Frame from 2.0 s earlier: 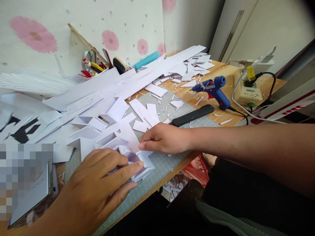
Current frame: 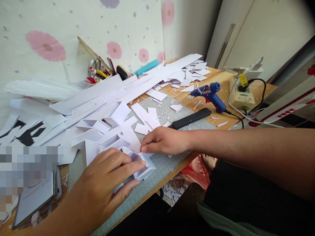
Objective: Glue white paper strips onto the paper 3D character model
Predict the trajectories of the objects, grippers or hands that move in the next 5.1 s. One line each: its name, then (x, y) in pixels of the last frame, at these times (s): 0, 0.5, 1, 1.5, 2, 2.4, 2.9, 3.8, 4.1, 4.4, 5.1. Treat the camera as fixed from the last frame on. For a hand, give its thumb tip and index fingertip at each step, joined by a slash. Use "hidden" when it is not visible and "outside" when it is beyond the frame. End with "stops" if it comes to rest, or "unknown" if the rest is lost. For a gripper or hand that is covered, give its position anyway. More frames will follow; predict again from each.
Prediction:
white paper 3D character model: (121, 152) (120, 153) (120, 153) (120, 153) (120, 153) (121, 153) (120, 153) (114, 156) (116, 159) (115, 161) (114, 158)
black utility knife: (191, 119) (191, 119) (191, 119) (191, 119) (191, 119) (191, 119) (191, 119) (181, 122) (178, 123) (179, 108) (193, 115)
left hand: (135, 176)/(145, 166) (135, 176)/(145, 166) (133, 177)/(145, 166) (131, 176)/(144, 165) (131, 177)/(144, 166) (132, 176)/(144, 166) (131, 176)/(144, 165) (122, 174)/(129, 165) (122, 172)/(116, 174) (117, 169)/(119, 173) (109, 169)/(114, 175)
right hand: (141, 151)/(143, 157) (142, 151)/(144, 158) (142, 152)/(143, 157) (142, 152)/(143, 157) (142, 151)/(143, 158) (142, 152)/(144, 158) (142, 152)/(144, 157) (163, 132)/(161, 130) (178, 127)/(170, 125) (171, 113)/(168, 105) (164, 135)/(156, 129)

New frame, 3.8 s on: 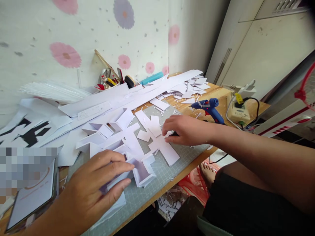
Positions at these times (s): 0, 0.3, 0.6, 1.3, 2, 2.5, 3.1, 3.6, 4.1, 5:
white paper 3D character model: (121, 159) (122, 162) (121, 163) (121, 159) (125, 160) (127, 159) (127, 157) stops
small white paper strip: (144, 136) (144, 136) (144, 136) (144, 136) (156, 162) (135, 166) (136, 166) stops
black utility knife: (183, 132) (180, 132) (182, 119) (194, 127) stops
left hand: (125, 178)/(133, 170) (126, 176)/(119, 178) (120, 173)/(121, 178) (113, 173)/(116, 179) (114, 170)/(118, 175) (118, 173)/(131, 175) (127, 176)/(141, 180) (126, 177)/(141, 182) stops
right hand: (166, 140)/(164, 138) (180, 136)/(171, 133) (174, 122)/(171, 115) (165, 143)/(158, 137) (158, 162)/(157, 161) (149, 167)/(144, 176) (148, 167)/(140, 174) stops

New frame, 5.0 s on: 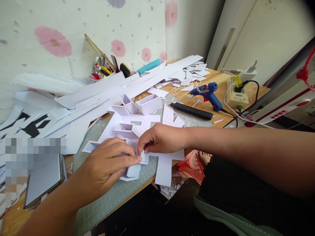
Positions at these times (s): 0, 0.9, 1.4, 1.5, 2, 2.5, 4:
small white paper strip: (136, 151) (137, 150) (136, 145) (133, 151) (130, 162) (111, 150) (69, 141)
blue hot glue gun: (208, 93) (208, 93) (208, 93) (208, 93) (208, 93) (202, 88) hidden
left hand: (126, 160)/(141, 163) (131, 156)/(134, 156) (133, 160)/(135, 158) (133, 162)/(132, 158) (126, 168)/(128, 166) (106, 147)/(109, 135) (46, 152)/(54, 153)
right hand: (146, 152)/(140, 157) (149, 150)/(135, 152) (144, 144)/(136, 145) (142, 147)/(132, 147) (132, 165)/(132, 164) (203, 91)/(205, 95) unknown

